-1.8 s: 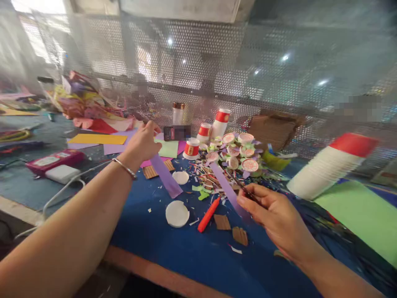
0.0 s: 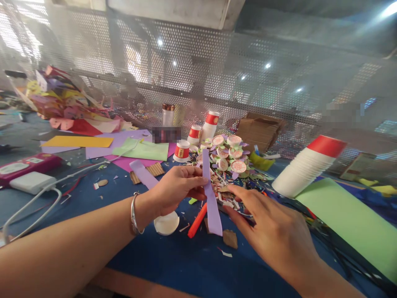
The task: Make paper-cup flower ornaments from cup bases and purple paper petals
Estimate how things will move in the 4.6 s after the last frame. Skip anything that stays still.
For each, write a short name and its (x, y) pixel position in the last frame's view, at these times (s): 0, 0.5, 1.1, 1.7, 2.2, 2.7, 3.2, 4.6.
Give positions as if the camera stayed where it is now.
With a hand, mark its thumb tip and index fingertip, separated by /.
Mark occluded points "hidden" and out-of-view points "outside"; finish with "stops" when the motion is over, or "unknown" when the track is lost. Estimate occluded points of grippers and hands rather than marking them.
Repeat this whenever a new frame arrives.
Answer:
narrow purple paper strip: (210, 192) (225, 190) (228, 197) (230, 204) (227, 208) (226, 214) (214, 203) (216, 206)
dark red-handled scissors: (236, 210) hidden hidden hidden hidden hidden hidden (228, 195)
left hand: (213, 179)/(212, 183) (228, 193)/(225, 207) (230, 216)/(225, 223) (236, 230)/(231, 221) (232, 232)/(223, 227) (227, 241)/(216, 239) (224, 201)/(215, 202) (227, 191)/(216, 191)
right hand: (230, 208)/(228, 190) (224, 202)/(224, 207) (227, 192)/(230, 201) (236, 188)/(240, 200) (236, 189)/(238, 204) (234, 191)/(240, 211) (236, 188)/(233, 200) (228, 194)/(223, 191)

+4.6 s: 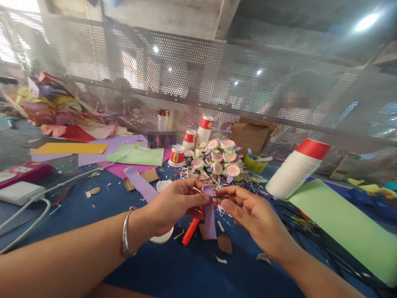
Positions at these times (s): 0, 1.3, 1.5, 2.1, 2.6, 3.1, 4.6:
narrow purple paper strip: (209, 212) (209, 224) (203, 200) (211, 201) (211, 202) (199, 213) (204, 189)
left hand: (219, 196)/(210, 196) (223, 209)/(214, 208) (217, 198)/(212, 202) (216, 206)/(215, 210) (219, 205)/(209, 214) (222, 201)/(213, 204) (217, 193)/(206, 193)
right hand: (220, 199)/(217, 196) (223, 201)/(228, 219) (224, 200)/(226, 213) (222, 205)/(232, 222) (224, 201)/(233, 220) (222, 204)/(225, 220) (215, 208)/(215, 208)

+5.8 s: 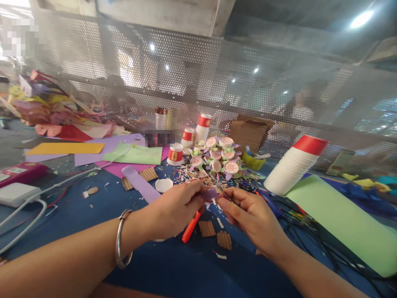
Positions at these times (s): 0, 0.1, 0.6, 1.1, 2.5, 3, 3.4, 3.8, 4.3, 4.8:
narrow purple paper strip: (208, 195) (205, 184) (204, 178) (209, 184) (218, 192) (220, 199) (219, 200) (220, 200) (217, 199) (216, 196)
dark red-handled scissors: (225, 196) (221, 193) (229, 201) (230, 204) (233, 207) (233, 208) (232, 209) (232, 209) (229, 209) (229, 206)
left hand: (202, 197)/(206, 205) (203, 186)/(203, 196) (203, 181)/(202, 190) (209, 187)/(208, 197) (213, 192)/(212, 206) (217, 197)/(218, 211) (217, 198)/(217, 211) (218, 200)/(217, 213) (216, 200)/(215, 212) (215, 196)/(214, 209)
right hand: (218, 199)/(217, 205) (223, 195)/(219, 205) (226, 190)/(219, 212) (228, 191)/(221, 213) (233, 194)/(226, 219) (230, 196)/(228, 222) (230, 196)/(231, 224) (227, 196)/(232, 223) (223, 198)/(231, 224) (227, 196)/(232, 223)

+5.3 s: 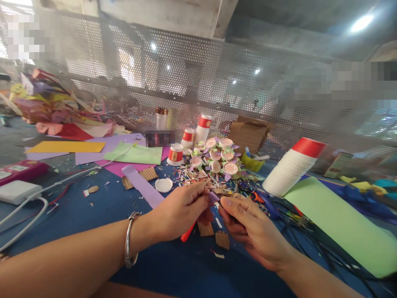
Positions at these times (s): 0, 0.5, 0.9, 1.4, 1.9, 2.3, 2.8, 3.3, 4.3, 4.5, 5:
narrow purple paper strip: (213, 197) (213, 195) (217, 193) (217, 193) (217, 192) (217, 193) (219, 192) (220, 195) (220, 193) (221, 199) (210, 186)
dark red-handled scissors: (225, 207) (225, 205) (231, 207) (232, 208) (230, 208) (230, 207) (233, 208) (234, 211) (231, 205) (237, 196) (231, 208)
left hand: (213, 198)/(211, 210) (210, 196)/(210, 207) (218, 196)/(218, 208) (219, 196)/(214, 211) (217, 194)/(210, 210) (219, 195)/(215, 210) (221, 196)/(218, 210) (220, 196)/(216, 216) (221, 195)/(216, 218) (222, 199)/(217, 219) (215, 184)/(214, 201)
right hand: (221, 197)/(230, 223) (221, 196)/(228, 223) (228, 195)/(230, 222) (231, 196)/(230, 223) (228, 195)/(233, 224) (229, 195)/(233, 225) (231, 195)/(234, 226) (232, 195)/(232, 223) (228, 192)/(231, 220) (235, 186)/(238, 215) (223, 209)/(239, 219)

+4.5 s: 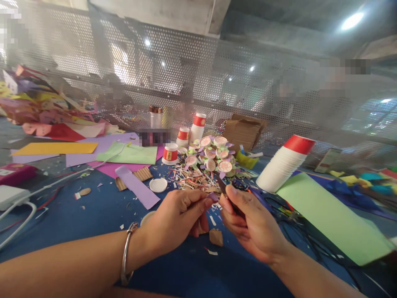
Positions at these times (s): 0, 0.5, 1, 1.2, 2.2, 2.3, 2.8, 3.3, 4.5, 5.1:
narrow purple paper strip: (213, 198) (203, 185) (203, 188) (206, 193) (210, 199) (211, 201) (210, 196) (204, 205) (188, 192) (195, 190)
dark red-handled scissors: (228, 195) (225, 206) (224, 216) (231, 228) (231, 228) (231, 228) (231, 228) (231, 228) (231, 228) (223, 219)
left hand: (214, 199)/(209, 218) (207, 184)/(207, 200) (206, 189)/(208, 201) (210, 196)/(204, 211) (211, 196)/(202, 214) (212, 202)/(204, 215) (210, 198)/(200, 209) (213, 199)/(211, 213) (199, 184)/(197, 194) (204, 188)/(198, 195)
right hand: (226, 186)/(229, 213) (217, 208)/(233, 217) (219, 211)/(232, 217) (215, 205)/(220, 209) (223, 194)/(227, 206) (221, 196)/(225, 209) (227, 190)/(229, 203) (220, 194)/(220, 203) (219, 197)/(224, 207) (219, 206)/(226, 215)

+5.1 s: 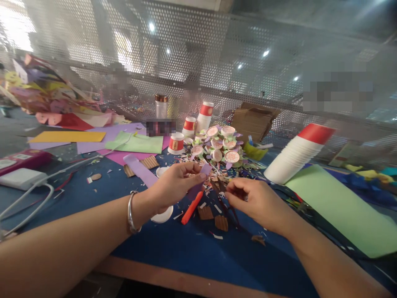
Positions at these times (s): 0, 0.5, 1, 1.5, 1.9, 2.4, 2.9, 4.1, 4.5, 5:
narrow purple paper strip: (201, 176) (208, 183) (211, 185) (215, 194) (214, 195) (211, 206) (217, 204) (219, 200) (222, 201) (202, 183)
dark red-handled scissors: (229, 205) (224, 194) (226, 181) (225, 182) (227, 183) (238, 180) (243, 175) (232, 186) (232, 185) (225, 184)
left hand: (210, 174)/(204, 182) (220, 176)/(211, 181) (217, 175)/(214, 182) (224, 183)/(218, 192) (223, 182)/(215, 192) (229, 190)/(218, 199) (229, 187)/(217, 195) (226, 182)/(216, 191) (225, 186)/(216, 192) (205, 169)/(198, 176)
right hand: (225, 193)/(231, 202) (221, 181)/(219, 190) (227, 176)/(223, 188) (226, 178)/(229, 196) (229, 175)/(234, 196) (223, 184)/(223, 188) (229, 182)/(224, 182) (229, 180)/(228, 201) (227, 180)/(235, 203) (215, 187)/(230, 201)

